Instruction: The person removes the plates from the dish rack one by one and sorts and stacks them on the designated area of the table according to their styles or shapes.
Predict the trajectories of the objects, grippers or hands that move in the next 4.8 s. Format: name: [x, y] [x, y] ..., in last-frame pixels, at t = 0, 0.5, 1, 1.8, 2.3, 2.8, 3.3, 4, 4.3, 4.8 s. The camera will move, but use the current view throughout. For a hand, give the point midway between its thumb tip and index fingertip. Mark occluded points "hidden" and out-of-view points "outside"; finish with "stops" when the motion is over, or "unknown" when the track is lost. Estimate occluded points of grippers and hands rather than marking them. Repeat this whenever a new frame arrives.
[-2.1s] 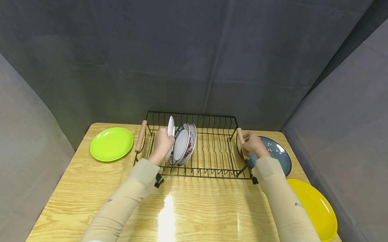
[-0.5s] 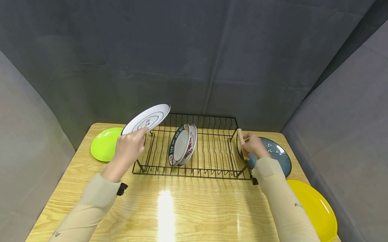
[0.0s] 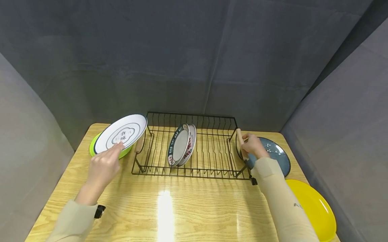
white plate with thin blue rim and black characters: [121, 135] [101, 156] [92, 180] [89, 191] [91, 191] stops
left hand: [127, 149] [108, 170] [100, 194] [99, 204] [104, 209] [107, 209] [109, 210] [110, 210] [117, 192] [135, 150]

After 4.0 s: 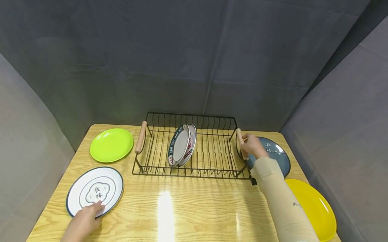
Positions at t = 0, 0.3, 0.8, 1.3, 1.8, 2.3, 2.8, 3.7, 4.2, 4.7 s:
white plate with wide teal lettered rim: [178, 145] [178, 145] [178, 145] [178, 145] [178, 145] [180, 143] [180, 142] [179, 141] [178, 136] [177, 127]
left hand: [111, 211] [117, 192] [136, 151] [170, 134] [190, 137] [194, 142] [195, 146] [187, 142] [185, 138] [179, 132]

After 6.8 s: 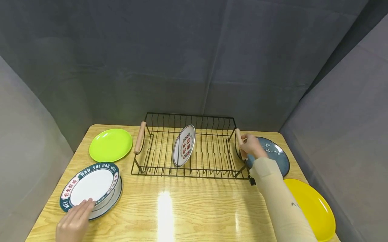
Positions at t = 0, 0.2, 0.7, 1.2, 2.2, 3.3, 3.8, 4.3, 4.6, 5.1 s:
left hand: [98, 203] [100, 207] [101, 210] [104, 214] [111, 211] [127, 169] [158, 146] [189, 141] [198, 141] [201, 141]

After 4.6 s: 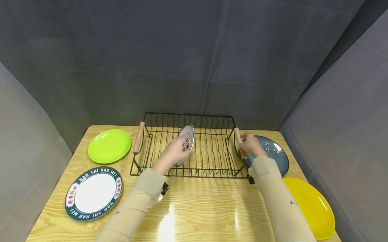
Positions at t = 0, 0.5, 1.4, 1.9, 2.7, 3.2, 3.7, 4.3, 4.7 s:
white plate with red characters: [185, 145] [185, 145] [184, 144] [183, 140] [179, 131] [174, 123] [157, 125] [119, 135] [96, 154]
left hand: [197, 141] [200, 140] [199, 141] [191, 137] [184, 129] [177, 129] [162, 136] [128, 148] [107, 167]

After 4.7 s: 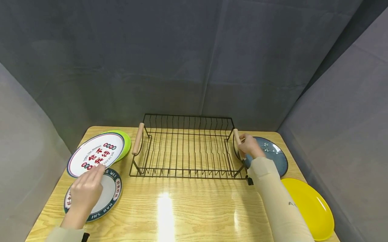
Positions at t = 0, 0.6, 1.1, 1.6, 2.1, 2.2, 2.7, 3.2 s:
white plate with red characters: [96, 155] [88, 181] [90, 190] [92, 193] stops
left hand: [107, 168] [99, 194] [103, 204] [107, 209] [111, 213] [112, 213] [114, 210] [116, 207]

